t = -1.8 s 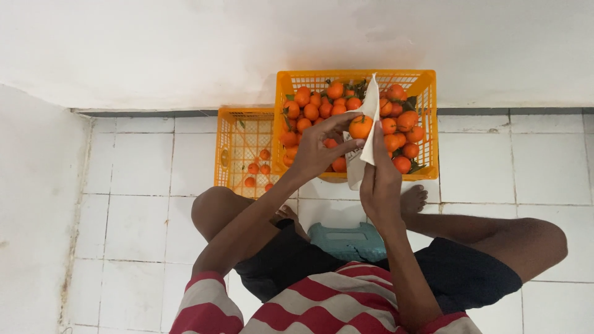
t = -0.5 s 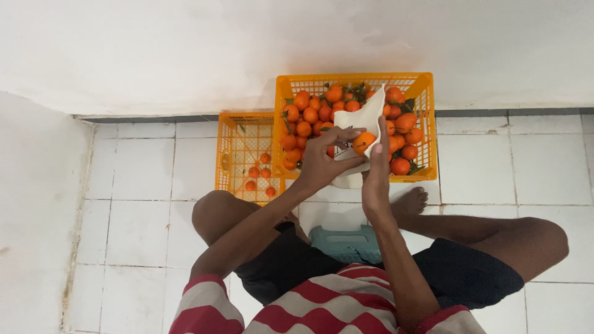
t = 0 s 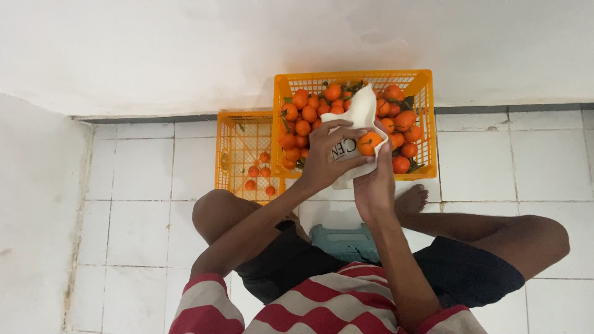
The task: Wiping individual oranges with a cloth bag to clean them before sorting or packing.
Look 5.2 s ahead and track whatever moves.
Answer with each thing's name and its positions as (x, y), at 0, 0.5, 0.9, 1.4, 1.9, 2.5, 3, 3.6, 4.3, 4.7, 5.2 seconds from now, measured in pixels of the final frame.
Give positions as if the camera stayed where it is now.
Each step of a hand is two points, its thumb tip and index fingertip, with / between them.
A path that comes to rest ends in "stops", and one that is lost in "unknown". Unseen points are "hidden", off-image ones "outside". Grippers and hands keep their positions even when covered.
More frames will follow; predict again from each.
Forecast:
white printed cloth bag: (356, 135) (356, 157) (356, 145) (356, 154) (354, 148) (358, 137) (356, 143) (348, 150) (345, 144) (348, 146) (352, 152)
orange with stem: (369, 143) (374, 151) (369, 138) (373, 153) (370, 137) (365, 144) (369, 142) (356, 134) (354, 135) (355, 138) (266, 97)
left hand: (371, 156)/(363, 130) (373, 165)/(375, 138) (371, 156)/(372, 129) (375, 166)/(378, 136) (371, 157)/(370, 127) (363, 153)/(363, 124) (367, 155)/(368, 127) (355, 149)/(355, 125) (355, 150)/(352, 123) (356, 150)/(354, 125) (269, 109)/(258, 92)
right hand: (390, 143)/(378, 124) (391, 136)/(362, 132) (386, 141)/(375, 127) (395, 144)/(371, 131) (379, 151)/(388, 131) (381, 150)/(378, 126) (390, 144)/(380, 122) (380, 149)/(365, 133) (388, 149)/(372, 126) (386, 150)/(367, 132) (381, 163)/(379, 133)

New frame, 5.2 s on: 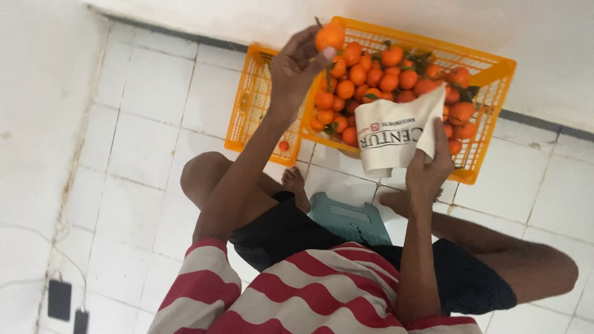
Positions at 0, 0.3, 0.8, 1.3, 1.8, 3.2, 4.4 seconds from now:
white printed cloth bag: (397, 132) (392, 133) (388, 124) (376, 110) (381, 116) (487, 137) (440, 125)
orange with stem: (329, 38) (263, 51) (271, 130) (278, 133) (279, 135) hidden (290, 134)
left hand: (330, 55)/(322, 28) (269, 59)/(258, 52) (277, 128)/(268, 130) (277, 135)/(276, 135) (281, 135)/(274, 130) (367, 78)/(374, 53) (410, 110)/(420, 90)
right hand: (425, 153)/(438, 119) (415, 155)/(427, 124) (370, 167)/(421, 121) (359, 144)/(397, 113) (372, 138)/(408, 111) (544, 165)/(542, 148) (469, 122)/(450, 121)

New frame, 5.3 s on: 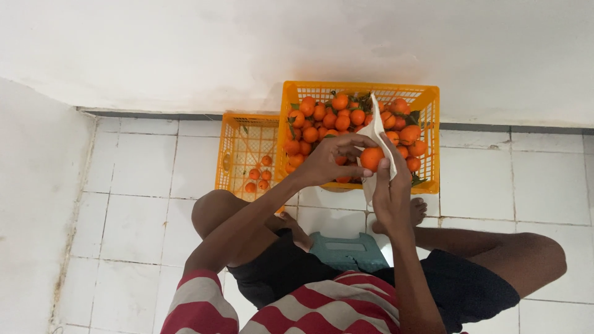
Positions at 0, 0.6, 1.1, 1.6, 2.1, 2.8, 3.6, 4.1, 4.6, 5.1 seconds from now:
white printed cloth bag: (378, 148) (401, 155) (377, 156) (375, 150) (380, 149) (378, 151) (370, 149) stops
orange with stem: (372, 159) (361, 141) (371, 143) (366, 139) (371, 147) (369, 140) (361, 135) (358, 132) (367, 148) (361, 143)
left hand: (371, 173)/(375, 141) (360, 156)/(362, 123) (370, 159)/(367, 128) (370, 157)/(365, 127) (370, 164)/(373, 133) (370, 159)/(371, 126) (362, 151)/(359, 123) (359, 148)/(356, 120) (366, 161)/(366, 133) (361, 158)/(361, 129)
right hand: (389, 158)/(379, 135) (435, 146)/(414, 144) (390, 162)/(385, 150) (386, 171)/(382, 137) (391, 175)/(387, 142) (391, 178)/(387, 141) (379, 173)/(374, 141) (380, 168)/(377, 137) stops

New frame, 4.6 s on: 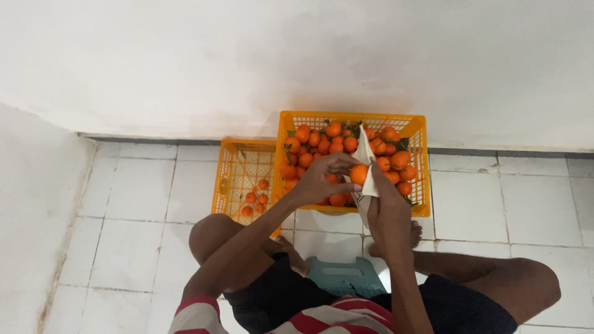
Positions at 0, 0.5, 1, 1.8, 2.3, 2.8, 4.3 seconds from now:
orange with stem: (360, 173) (355, 169) (355, 168) (356, 171) (350, 159) (354, 166) (350, 165)
left hand: (360, 186)/(359, 160) (354, 183)/(354, 155) (354, 183)/(355, 154) (356, 184)/(355, 156) (351, 170)/(352, 152) (354, 176)/(355, 157) (345, 157)/(356, 159)

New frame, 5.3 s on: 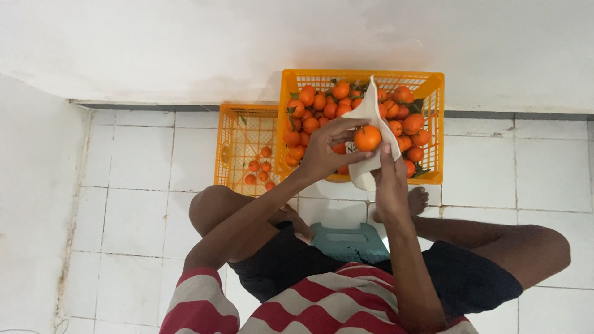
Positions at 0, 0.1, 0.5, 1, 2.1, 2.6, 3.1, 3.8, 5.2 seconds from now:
white printed cloth bag: (369, 130) (370, 132) (368, 138) (359, 154) (366, 149) (368, 151) (366, 152) (357, 148) (367, 149)
orange with stem: (368, 138) (365, 133) (376, 151) (374, 144) (368, 138) (367, 132) (372, 138) (363, 132) (366, 138)
left hand: (370, 154)/(366, 120) (369, 149)/(364, 115) (376, 163)/(378, 134) (376, 164)/(382, 131) (366, 146)/(373, 119) (363, 142)/(366, 102) (372, 152)/(375, 122) (364, 139)/(369, 123) (367, 154)/(367, 123)
right hand: (387, 149)/(382, 129) (385, 153)/(377, 135) (397, 145)/(375, 136) (392, 147)/(368, 138) (388, 157)/(384, 128) (388, 158)/(383, 129) (385, 158)/(383, 125) (372, 161)/(378, 133) (386, 166)/(383, 134)

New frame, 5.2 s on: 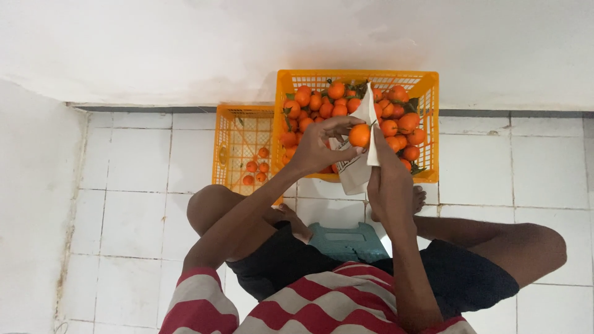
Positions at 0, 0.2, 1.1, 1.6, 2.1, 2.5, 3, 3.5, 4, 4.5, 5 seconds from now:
white printed cloth bag: (361, 147) (360, 139) (358, 146) (363, 133) (361, 134) (356, 140) (357, 146) (354, 148) (355, 148) (348, 142) (353, 140)
orange with stem: (360, 135) (361, 149) (355, 129) (362, 136) (370, 148) (368, 140) (357, 133) (358, 135) (358, 134) (352, 141) (362, 136)
left hand: (361, 152)/(361, 121) (360, 158)/(367, 129) (359, 149)/(359, 114) (365, 153)/(362, 120) (369, 162)/(369, 131) (367, 154)/(366, 127) (360, 149)/(358, 116) (358, 149)/(361, 114) (355, 147)/(361, 119) (360, 155)/(358, 122) (362, 148)/(362, 120)
right hand: (380, 163)/(377, 132) (382, 164)/(375, 132) (378, 162)/(371, 129) (382, 149)/(378, 130) (393, 144)/(371, 130) (388, 140)/(379, 125) (378, 156)/(372, 124) (374, 159)/(374, 126) (376, 157)/(372, 127) (366, 158)/(366, 126) (381, 149)/(378, 125)

